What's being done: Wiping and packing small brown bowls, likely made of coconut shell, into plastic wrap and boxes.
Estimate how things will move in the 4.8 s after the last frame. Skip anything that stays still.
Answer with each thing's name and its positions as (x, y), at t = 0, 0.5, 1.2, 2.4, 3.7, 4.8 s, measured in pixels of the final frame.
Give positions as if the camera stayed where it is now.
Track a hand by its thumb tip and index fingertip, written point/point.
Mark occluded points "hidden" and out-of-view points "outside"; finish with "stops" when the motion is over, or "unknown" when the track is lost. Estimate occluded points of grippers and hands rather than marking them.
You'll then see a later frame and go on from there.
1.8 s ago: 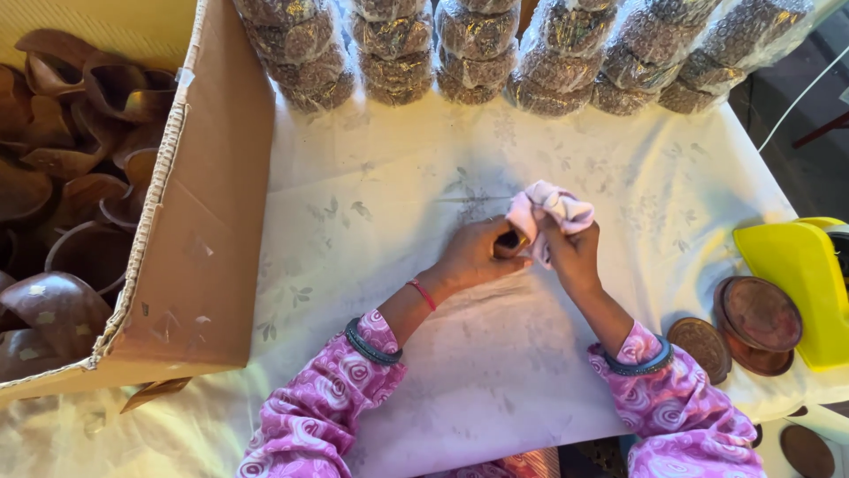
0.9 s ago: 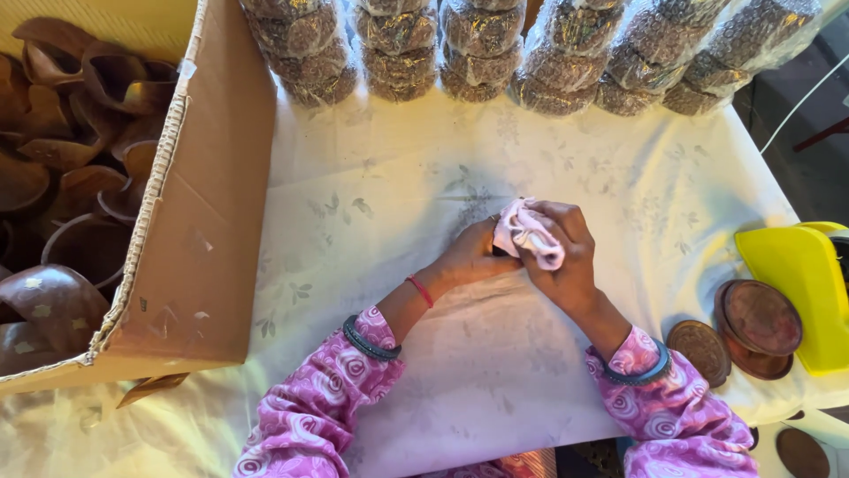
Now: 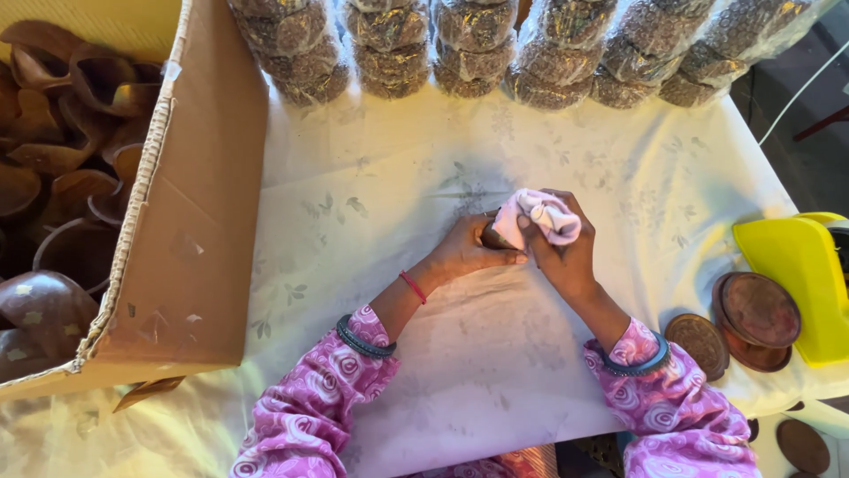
pink wiping cloth: (537, 218) (507, 234) (531, 217) (539, 208) (534, 215) (525, 223)
left hand: (519, 260)/(518, 240) (513, 261)/(519, 222) (518, 261)/(518, 233) (518, 236)/(512, 236) (520, 253)/(518, 237) (518, 255)/(519, 218)
right hand: (524, 216)/(532, 199) (507, 246)/(505, 214) (520, 216)/(529, 196) (531, 204)/(526, 196) (524, 214)/(532, 196) (514, 225)/(519, 206)

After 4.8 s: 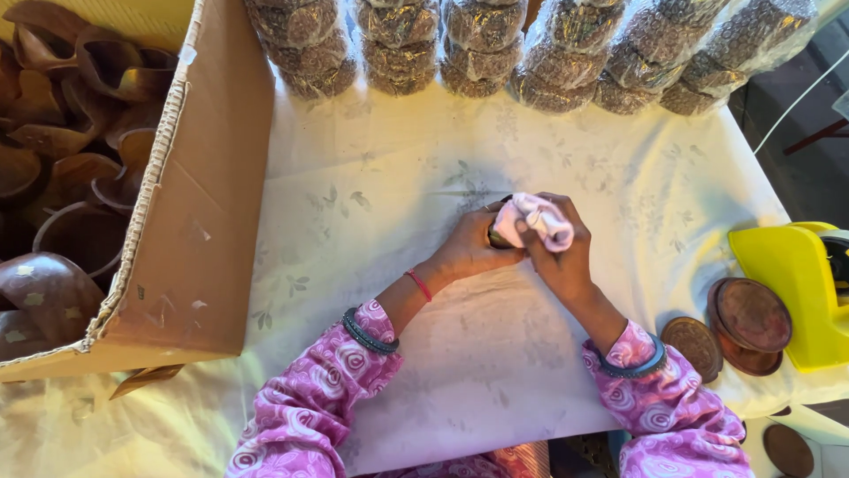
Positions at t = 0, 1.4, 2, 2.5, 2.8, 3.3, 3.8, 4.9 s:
pink wiping cloth: (535, 222) (548, 210) stops
left hand: (525, 254)/(528, 217) (512, 260)/(524, 234) (521, 256)/(520, 238) (521, 260)/(518, 237) (523, 259)/(519, 234) (521, 259)/(516, 235) (507, 253)/(507, 243) (519, 256)/(517, 230)
right hand: (524, 223)/(529, 204) (539, 199)/(532, 202) (528, 210)/(529, 205) (531, 209)/(532, 206) (531, 208)/(532, 209) (530, 208)/(530, 205) (526, 213)/(536, 193) (524, 214)/(531, 202)

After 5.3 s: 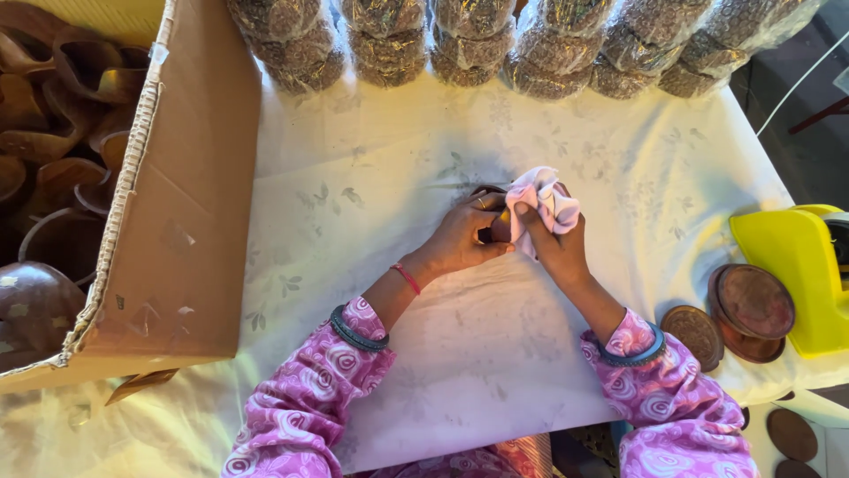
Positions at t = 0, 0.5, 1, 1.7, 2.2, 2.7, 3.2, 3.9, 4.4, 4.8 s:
right hand: (522, 205)/(527, 191) (524, 203)/(526, 194) (523, 204)/(524, 195) (517, 206)/(525, 197) (530, 199)/(524, 202) (528, 200)/(522, 198) (529, 199)/(523, 199) (529, 197)/(522, 204) stops

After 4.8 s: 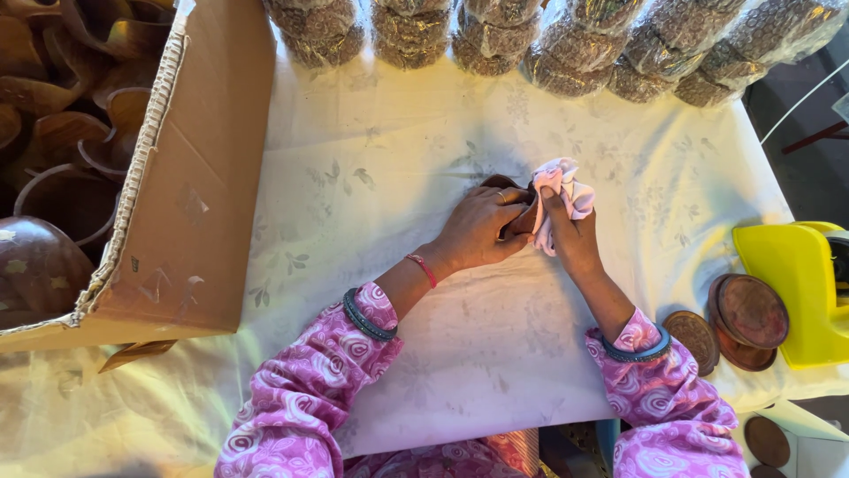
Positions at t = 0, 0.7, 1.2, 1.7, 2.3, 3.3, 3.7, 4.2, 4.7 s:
small brown wooden bowl: (516, 210) (516, 210) (516, 210) (516, 211) (513, 208) (531, 207) (529, 207) (512, 215) (493, 198)
pink wiping cloth: (561, 197) (562, 195) (562, 195) (561, 197) (561, 197) (569, 198) (575, 196) (552, 199) (542, 219)
left hand: (528, 241)/(525, 216) (529, 241)/(525, 214) (529, 241)/(525, 214) (528, 241)/(527, 214) (527, 238)/(522, 215) (532, 239)/(535, 233) (532, 238)/(537, 229) (520, 245)/(532, 219) (483, 168)/(489, 158)
right hand: (546, 189)/(540, 203) (547, 189)/(540, 203) (548, 189)/(541, 204) (547, 190)/(540, 205) (547, 193)/(540, 193) (567, 179)/(556, 190) (581, 180)/(563, 190) (545, 195)/(545, 189) (537, 209)/(532, 200)

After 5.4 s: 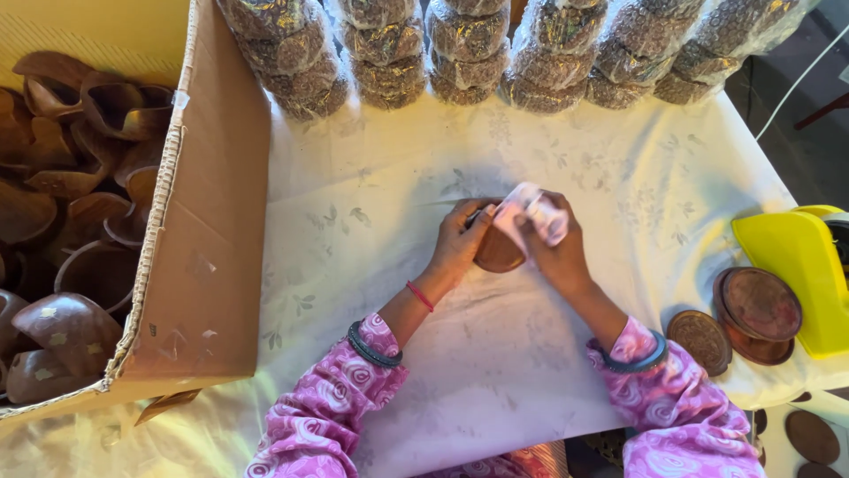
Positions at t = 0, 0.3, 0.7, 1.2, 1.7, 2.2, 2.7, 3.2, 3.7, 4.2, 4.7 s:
small brown wooden bowl: (496, 239) (494, 221) (512, 232) (500, 239) (507, 235) (513, 232) (513, 222) (505, 231) stops
pink wiping cloth: (531, 216) (542, 226) (547, 226) (516, 241) (520, 240) (534, 240) (528, 244) (525, 236) (517, 248) (525, 241) (525, 233)
left hand: (491, 207)/(500, 204) (470, 194)/(491, 188) (523, 239)/(497, 183) (491, 209)/(514, 202) (497, 219)/(502, 190) (492, 216)/(514, 210) (504, 223)/(498, 183) (494, 218)/(495, 183) (488, 210)/(498, 190) (489, 212)/(500, 189) (499, 221)/(495, 185)
right hand: (521, 218)/(531, 203) (532, 215)/(525, 212) (531, 223)/(538, 209) (516, 244)/(514, 220) (519, 255)/(515, 223) (520, 254)/(513, 224) (522, 233)/(512, 231) (510, 243)/(507, 233) (495, 259)/(501, 241) (510, 247)/(502, 239) (519, 249)/(512, 235)

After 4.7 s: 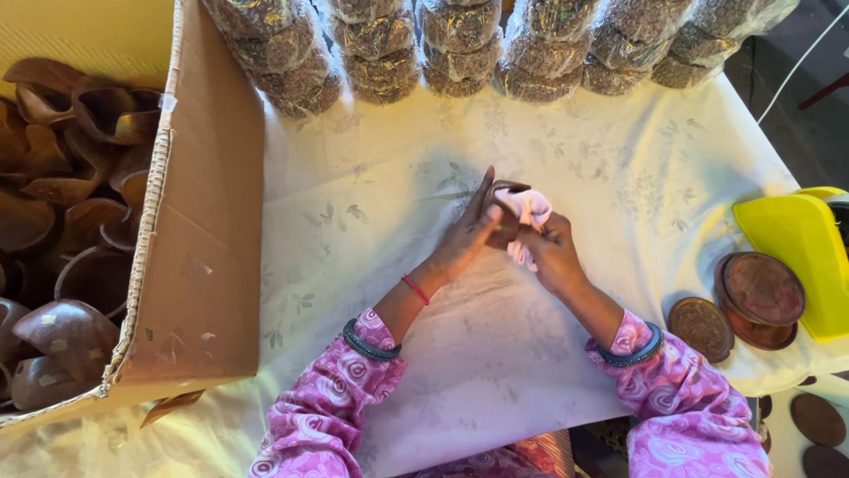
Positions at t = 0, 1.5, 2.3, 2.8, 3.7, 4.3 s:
small brown wooden bowl: (505, 215) (489, 219) (485, 205) (494, 205) stops
pink wiping cloth: (525, 218) (560, 199) (528, 219) (549, 215) stops
left hand: (496, 208)/(492, 171) (472, 202)/(487, 188) (466, 186)/(466, 182) (491, 196)/(477, 171) (492, 194)/(483, 173) (493, 194)/(485, 175)
right hand: (518, 235)/(511, 221) (577, 214)/(576, 188) (536, 239)/(537, 209) (558, 247)/(587, 203) (661, 452)/(670, 448) (656, 451)/(654, 452)

